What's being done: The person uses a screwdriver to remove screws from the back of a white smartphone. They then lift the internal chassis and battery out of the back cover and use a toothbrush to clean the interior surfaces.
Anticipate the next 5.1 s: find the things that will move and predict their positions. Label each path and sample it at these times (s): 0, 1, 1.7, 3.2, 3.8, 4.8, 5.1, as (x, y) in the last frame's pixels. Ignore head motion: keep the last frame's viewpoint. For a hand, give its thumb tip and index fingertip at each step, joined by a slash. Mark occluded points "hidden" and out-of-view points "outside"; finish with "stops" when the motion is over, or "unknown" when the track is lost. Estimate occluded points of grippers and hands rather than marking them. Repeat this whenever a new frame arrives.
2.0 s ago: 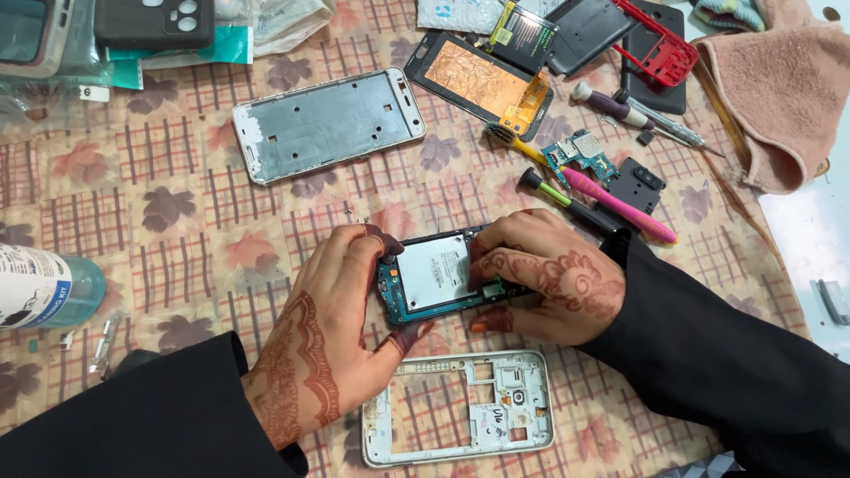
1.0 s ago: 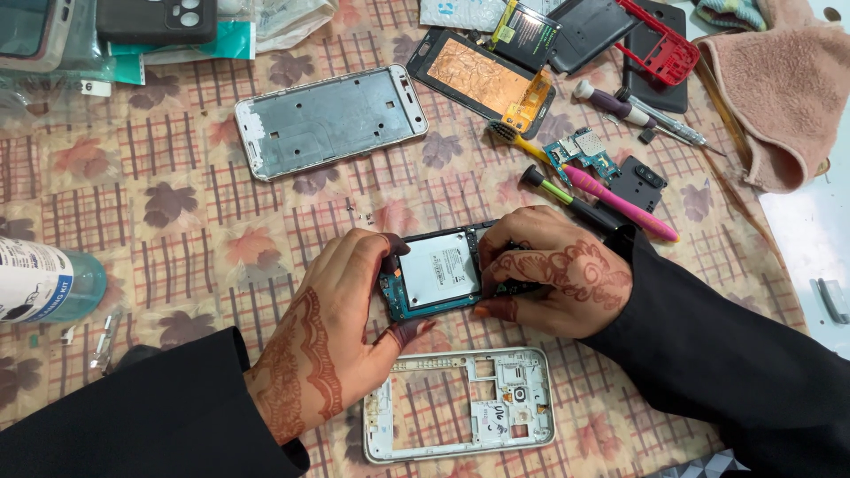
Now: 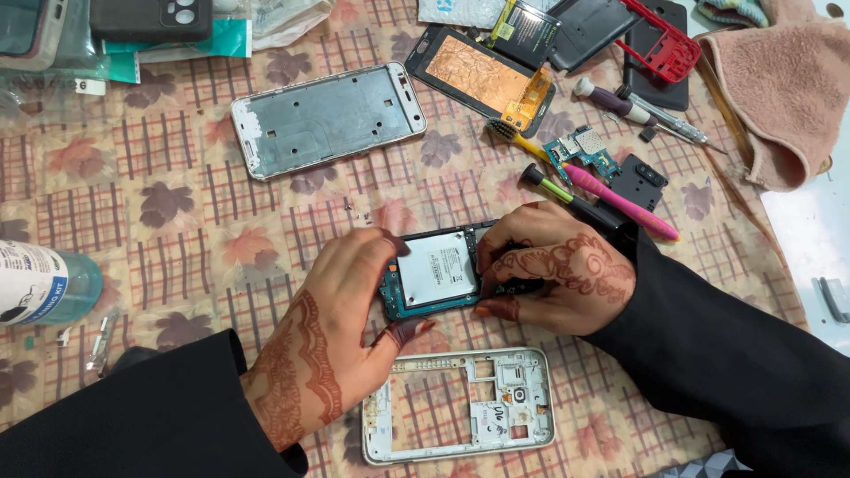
left hand: (424, 323)/(395, 246) (386, 315)/(377, 240) (411, 313)/(386, 249) (424, 322)/(405, 275) (422, 316)/(385, 245) (430, 324)/(389, 238) (431, 330)/(392, 247)

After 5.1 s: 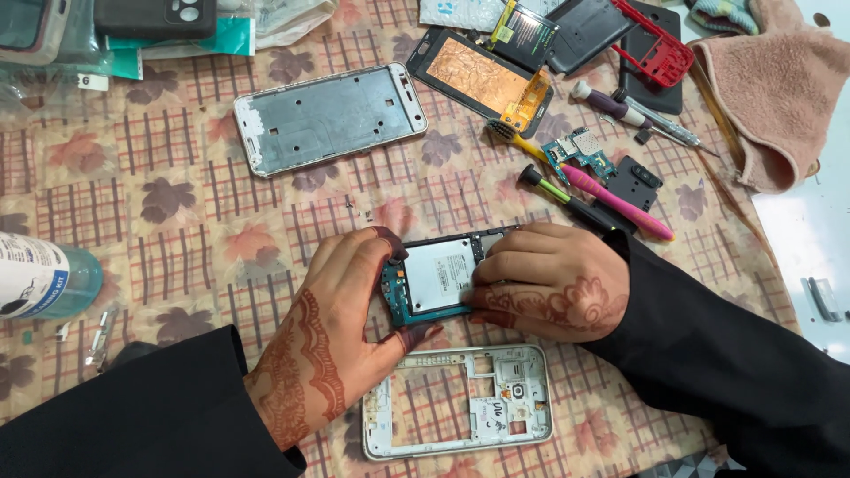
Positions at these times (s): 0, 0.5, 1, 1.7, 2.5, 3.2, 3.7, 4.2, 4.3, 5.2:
teal L-shaped circuit board: (401, 308) (410, 321) (406, 315) (403, 313) (400, 298) (518, 199) (596, 134) (587, 138) stops
green and black screwdriver: (571, 202) (571, 202) (571, 202) (571, 202) (571, 202) (571, 202) (571, 202) (556, 187) (614, 179) (543, 218)
left hand: (431, 330)/(392, 247) (436, 347)/(404, 289) (435, 347)/(395, 276) (428, 352)/(393, 257) (385, 322)/(386, 273) (378, 295)/(379, 275) (403, 342)/(389, 261) (393, 320)/(388, 279) (393, 321)/(388, 274) (391, 303)/(379, 264)
right hand: (491, 321)/(472, 298) (486, 334)/(475, 310) (497, 330)/(470, 310) (495, 323)/(485, 288) (490, 364)/(468, 305) (559, 223)/(540, 211) (594, 173)/(602, 151) (574, 212)/(581, 199) (607, 193)/(613, 188) (539, 225)/(534, 203)

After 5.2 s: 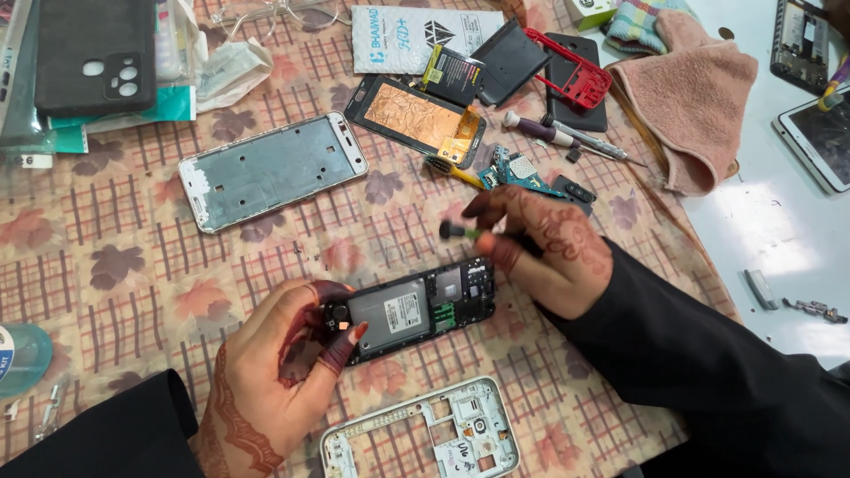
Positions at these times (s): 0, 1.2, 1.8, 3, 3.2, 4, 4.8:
green and black screwdriver: (485, 238) (465, 219) stops
pink and yellow toothbrush: (473, 182) (502, 188) (495, 200) (441, 319) (440, 315) (439, 261) (436, 320)
left hand: (350, 333)/(335, 296) (384, 369)/(352, 319) (392, 376)/(349, 295) (393, 372)/(333, 283) (395, 374)/(338, 282) (387, 369)/(333, 278) (373, 374)/(333, 254)
right hand: (485, 245)/(479, 224) (507, 232)/(518, 175) (495, 249)/(508, 157) (491, 330)/(449, 295) (495, 324)/(445, 289) (484, 272)/(459, 245) (492, 316)/(452, 300)

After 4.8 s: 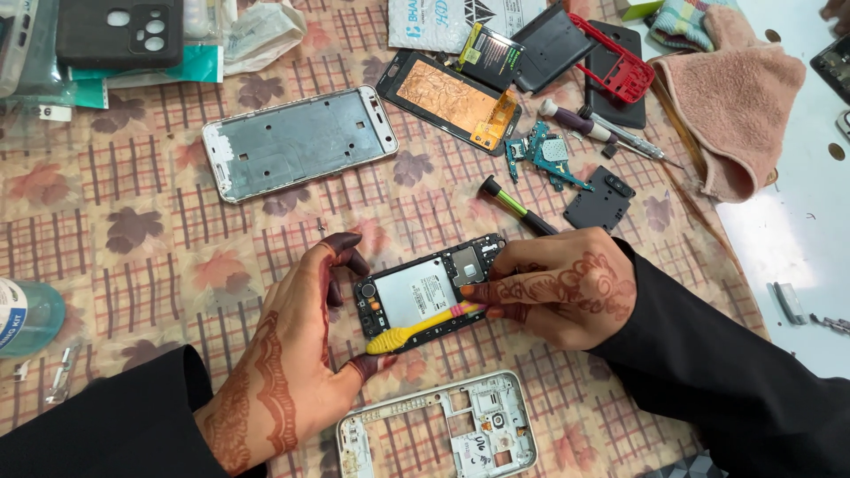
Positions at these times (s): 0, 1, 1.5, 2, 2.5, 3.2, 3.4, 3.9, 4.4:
pink and yellow toothbrush: (458, 311) (505, 284) (522, 277) (523, 244) (537, 256) (531, 336) (513, 339) (510, 343) (506, 255)
left hand: (390, 360)/(356, 236) (370, 330)/(361, 274) (404, 354)/(367, 276) (401, 351)/(366, 263) (399, 348)/(368, 267) (397, 357)/(375, 287) (396, 357)/(374, 287) (393, 358)/(380, 283) (390, 364)/(377, 285)
right hand: (515, 311)/(476, 291) (552, 268)/(522, 265) (559, 268)/(544, 254) (563, 231)/(547, 224) (567, 248)/(555, 233) (510, 302)/(481, 271) (498, 315)/(461, 278) (499, 330)/(475, 303) (534, 252)/(495, 230)

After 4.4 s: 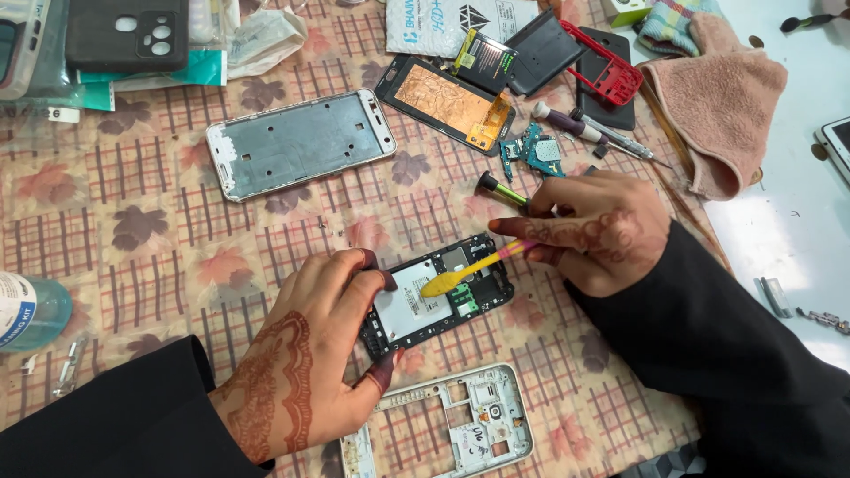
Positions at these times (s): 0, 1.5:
pink and yellow toothbrush: (505, 252) (546, 211)
right hand: (531, 250)/(494, 228) (569, 223)/(562, 197)

